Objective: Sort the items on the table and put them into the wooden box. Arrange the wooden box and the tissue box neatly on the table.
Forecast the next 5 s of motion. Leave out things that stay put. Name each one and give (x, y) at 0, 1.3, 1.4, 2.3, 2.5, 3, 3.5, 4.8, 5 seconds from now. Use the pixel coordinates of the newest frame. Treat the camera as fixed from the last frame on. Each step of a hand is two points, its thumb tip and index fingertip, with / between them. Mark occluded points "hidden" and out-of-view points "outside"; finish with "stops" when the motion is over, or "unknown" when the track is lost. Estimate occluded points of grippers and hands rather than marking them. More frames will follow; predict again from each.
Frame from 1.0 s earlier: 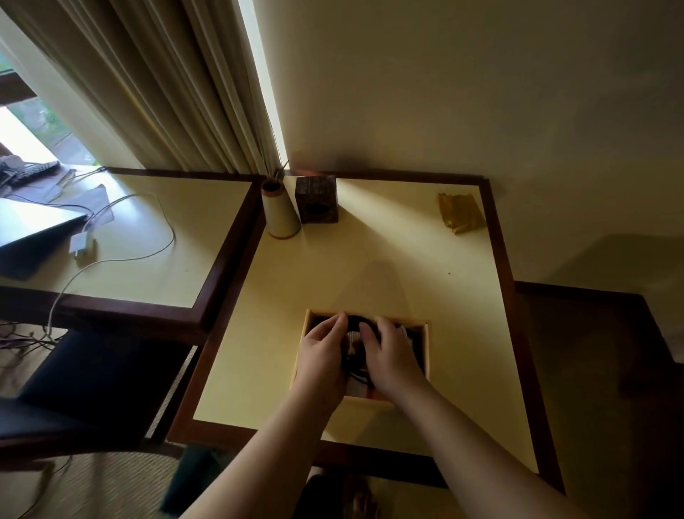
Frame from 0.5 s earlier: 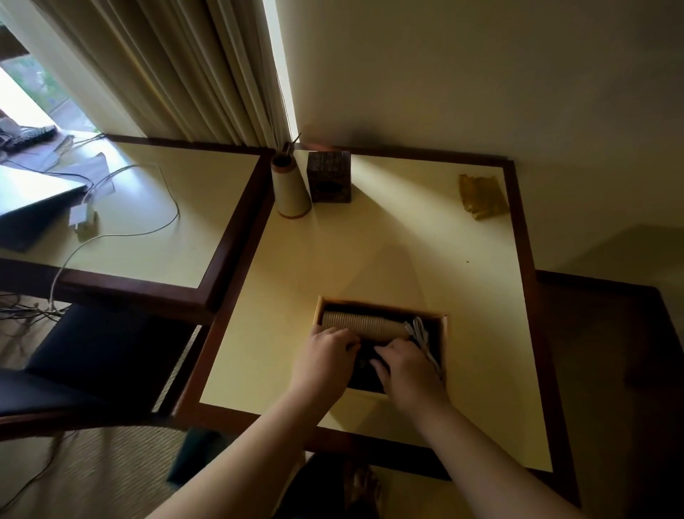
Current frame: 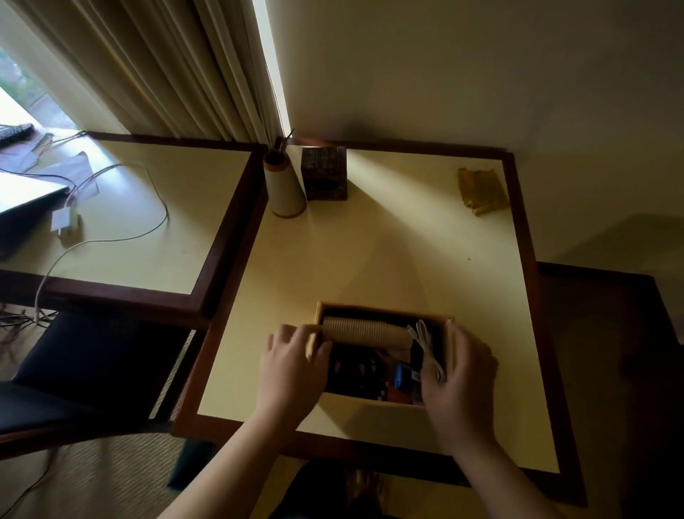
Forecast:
wooden box: (383, 355) (409, 163) (409, 153) (405, 143) stops
dark patterned tissue box: (325, 173) (325, 173) (325, 173) (325, 173) (325, 173) (326, 172) (338, 182) (330, 207) (328, 184)
left hand: (327, 342)/(321, 330) (376, 150)/(361, 156) (379, 141)/(362, 151) (395, 132)/(358, 116) (370, 163)/(349, 152) (332, 173)/(298, 173) (326, 172)/(311, 165) (323, 249)/(316, 214) (325, 221)/(317, 187)
right hand: (424, 359)/(452, 325) (467, 147)/(479, 149) (463, 135)/(473, 139) (456, 127)/(474, 127) (437, 144)/(441, 146) (337, 160)/(351, 163) (351, 174)/(352, 164) (342, 240)/(338, 202) (334, 213)/(333, 179)

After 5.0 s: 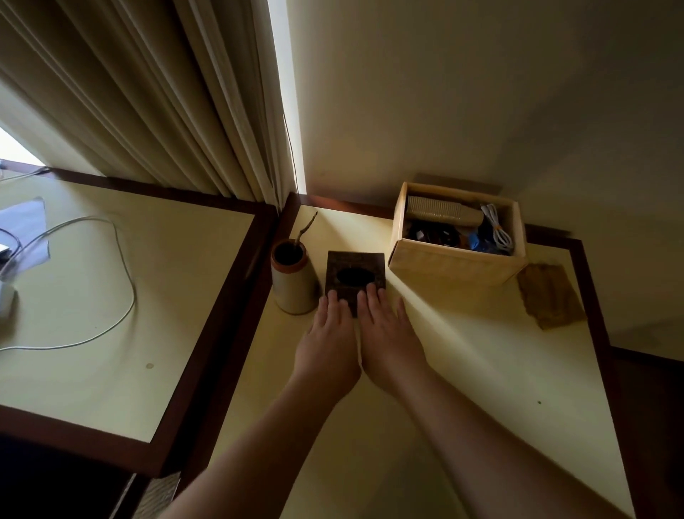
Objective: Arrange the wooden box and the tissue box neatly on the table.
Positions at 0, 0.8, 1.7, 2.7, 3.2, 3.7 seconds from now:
wooden box: (457, 233) (457, 233) (457, 233) (457, 233) (452, 229) (436, 228)
dark patterned tissue box: (355, 281) (364, 218) (363, 226) (363, 226) (360, 224) (348, 217)
ceramic vase with twig: (294, 278) (294, 278) (299, 255) (304, 193) stops
left hand: (350, 342)/(342, 293) (355, 272)/(350, 230) (320, 259)/(288, 238) (333, 213)/(291, 197) (364, 252)/(363, 222) (358, 244)/(351, 215)
right hand: (363, 333)/(366, 285) (363, 263)/(369, 225) (388, 250)/(412, 202) (429, 256)/(449, 212) (511, 248)/(502, 244) (496, 247)/(488, 241)

